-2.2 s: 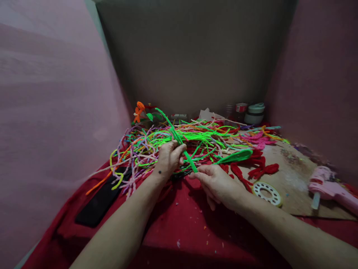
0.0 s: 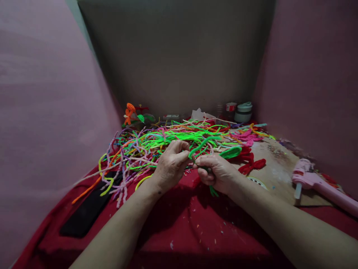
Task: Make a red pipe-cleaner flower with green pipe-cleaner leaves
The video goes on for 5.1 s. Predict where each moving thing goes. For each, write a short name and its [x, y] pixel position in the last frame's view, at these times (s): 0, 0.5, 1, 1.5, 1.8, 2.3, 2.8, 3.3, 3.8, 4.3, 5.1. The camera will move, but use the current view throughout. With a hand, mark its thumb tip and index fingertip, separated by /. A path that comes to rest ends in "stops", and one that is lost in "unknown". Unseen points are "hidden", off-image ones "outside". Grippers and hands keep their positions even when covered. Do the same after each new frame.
green pipe-cleaner leaf: [195, 157] [191, 166] [194, 159] [191, 160] [190, 158] [189, 159] [187, 163] [191, 175] [195, 178] [193, 174] [192, 172]
left hand: [191, 158]/[193, 161] [192, 164]/[188, 170] [193, 158]/[191, 156] [194, 161]/[192, 165] [193, 162]/[185, 168] [191, 162]/[185, 169] [184, 160]/[179, 165] [186, 173]/[183, 177] [187, 164]/[183, 167] [188, 158]/[185, 161] [188, 156]/[187, 162]
right hand: [196, 163]/[196, 167] [195, 169]/[198, 178] [196, 161]/[201, 165] [195, 164]/[199, 168] [194, 166]/[200, 176] [191, 164]/[194, 175] [190, 169]/[192, 179] [192, 165]/[189, 170] [188, 167]/[188, 179] [187, 165]/[186, 173] [187, 176]/[186, 178]

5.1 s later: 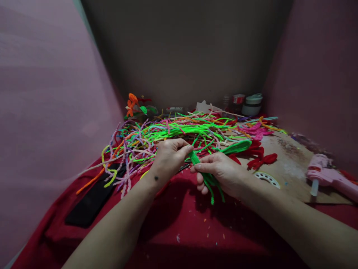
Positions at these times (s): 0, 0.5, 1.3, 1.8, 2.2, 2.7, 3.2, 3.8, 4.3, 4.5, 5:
green pipe-cleaner leaf: [199, 164] [199, 161] [193, 152] [189, 149] [189, 148] [189, 149] [190, 150] [202, 158] [199, 152] stops
left hand: [195, 148]/[193, 154] [200, 147]/[194, 156] [199, 150]/[192, 157] [195, 146]/[188, 155] [195, 144]/[187, 153] [193, 142]/[181, 149] [186, 139]/[182, 144] [202, 161]/[204, 163] [195, 152]/[198, 156] [194, 151]/[198, 153] [196, 159]/[199, 164]
right hand: [193, 168]/[193, 171] [196, 166]/[194, 170] [196, 164]/[194, 167] [196, 162]/[196, 167] [197, 161]/[198, 165] [198, 162]/[199, 166] [199, 163]/[197, 166] [202, 163]/[205, 167] [201, 152]/[203, 160] [202, 153]/[203, 157] [205, 157]/[203, 163]

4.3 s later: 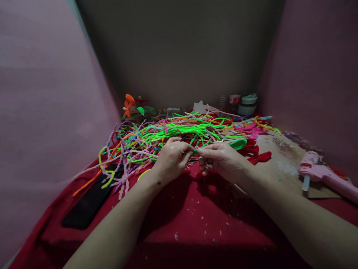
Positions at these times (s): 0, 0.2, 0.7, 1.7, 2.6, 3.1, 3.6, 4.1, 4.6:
green pipe-cleaner leaf: [195, 151] [195, 151] [196, 152] [199, 152] [185, 138] [186, 145] [186, 147] [188, 147] [189, 149]
left hand: [192, 152]/[195, 156] [191, 150]/[195, 153] [193, 158]/[196, 164] [193, 156]/[195, 160] [198, 146]/[194, 156] [192, 142]/[186, 146] [190, 143]/[181, 152] [198, 149]/[185, 159] [197, 148]/[190, 158]
right hand: [197, 151]/[199, 158] [198, 152]/[199, 156] [202, 156]/[200, 162] [205, 153]/[204, 161] [200, 152]/[200, 160] [195, 162]/[199, 171] [193, 161]/[196, 170] [195, 157]/[198, 169] [193, 160]/[192, 170]

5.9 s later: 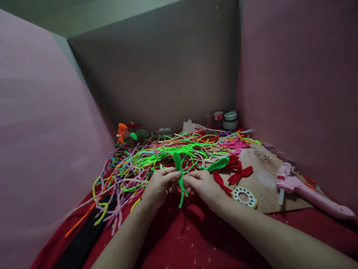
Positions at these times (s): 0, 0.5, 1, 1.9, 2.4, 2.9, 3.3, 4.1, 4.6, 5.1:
green pipe-cleaner leaf: [180, 169] [186, 178] [189, 171] [192, 171] [195, 170] [194, 167] [193, 167] [217, 167] stops
left hand: [182, 174]/[177, 180] [188, 181]/[189, 187] [189, 180]/[186, 188] [193, 181]/[189, 189] [193, 179]/[189, 190] [190, 180]/[191, 188] [188, 179]/[189, 188] [197, 157]/[196, 156] [168, 178]/[170, 175] [164, 170]/[166, 173]
right hand: [184, 177]/[183, 185] [191, 161]/[188, 165] [194, 160]/[195, 162] [194, 156]/[193, 163] [194, 158]/[189, 169] [193, 159]/[189, 161] [194, 157]/[189, 160] [163, 263]/[174, 254] [170, 267]/[179, 262] [169, 264]/[178, 260]

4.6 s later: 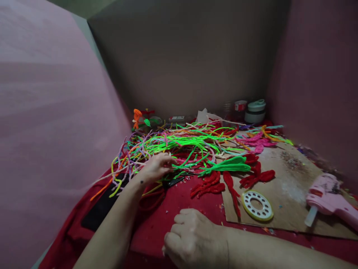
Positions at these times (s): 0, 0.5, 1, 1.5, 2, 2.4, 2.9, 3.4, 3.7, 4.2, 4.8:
green pipe-cleaner leaves: [232, 161] [232, 161] [232, 161] [232, 161] [232, 161] [232, 161] [232, 161] [232, 161] [232, 161] [232, 161] [223, 161]
thin stem with pale stamen tip: hidden hidden hidden [188, 169] [193, 148] [195, 158] [201, 158] [200, 158] [200, 159] [200, 160] [188, 149]
left hand: [174, 168]/[177, 165] [172, 159]/[174, 162] [176, 156]/[179, 156] [183, 165]/[184, 167] [187, 157]/[186, 159] [194, 163]/[192, 167] [199, 164]/[198, 172] [200, 164]/[197, 170] [200, 164]/[196, 172] [200, 165]/[197, 172] [190, 155]/[191, 160]
right hand: [166, 251]/[175, 249] [166, 248]/[175, 247] [166, 244]/[174, 245] [164, 244]/[174, 243] [170, 223]/[174, 231] [196, 158]/[194, 156] [198, 160]/[196, 167] [197, 160]/[199, 170] [199, 156]/[195, 161] [198, 157]/[198, 166] [206, 159]/[203, 157]

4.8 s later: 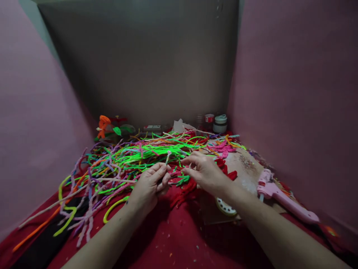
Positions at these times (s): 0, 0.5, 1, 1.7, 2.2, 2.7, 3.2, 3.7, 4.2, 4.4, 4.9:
green pipe-cleaner leaf: [185, 179] [195, 172] [199, 170] [199, 170] [199, 170] [201, 173] [191, 164] [190, 167] stops
green pipe-cleaner leaves: [198, 167] [194, 168] [197, 164] [197, 164] [197, 164] [197, 164] [187, 160] [183, 166] stops
thin stem with pale stamen tip: [167, 159] [168, 162] [168, 162] [187, 176] [180, 171] [175, 167] [176, 169] [173, 165] [179, 170] [177, 170] [168, 168]
red pipe-cleaner petal: [205, 191] [205, 191] [205, 191] [205, 191] [193, 183] [192, 196] stops
red pipe-cleaner petal: hidden hidden hidden hidden hidden hidden [204, 168] [208, 171] [186, 185] [183, 185] [179, 173]
left hand: [169, 166]/[170, 170] [169, 168]/[170, 173] [169, 168]/[170, 171] [184, 183]/[188, 186] [178, 179]/[179, 182] [174, 174]/[175, 178] [175, 176]/[178, 180] [174, 173]/[175, 176] [180, 181]/[182, 183] [179, 181]/[180, 183] [174, 176]/[172, 184]
right hand: [185, 168]/[182, 166] [208, 163]/[206, 166] [204, 149]/[195, 146] [207, 173]/[204, 179] [195, 203]/[192, 206] [214, 171]/[208, 170] [207, 159]/[196, 147] [219, 170]/[217, 174] [194, 175]/[190, 178] [192, 177]/[188, 181] [224, 197]/[223, 193]

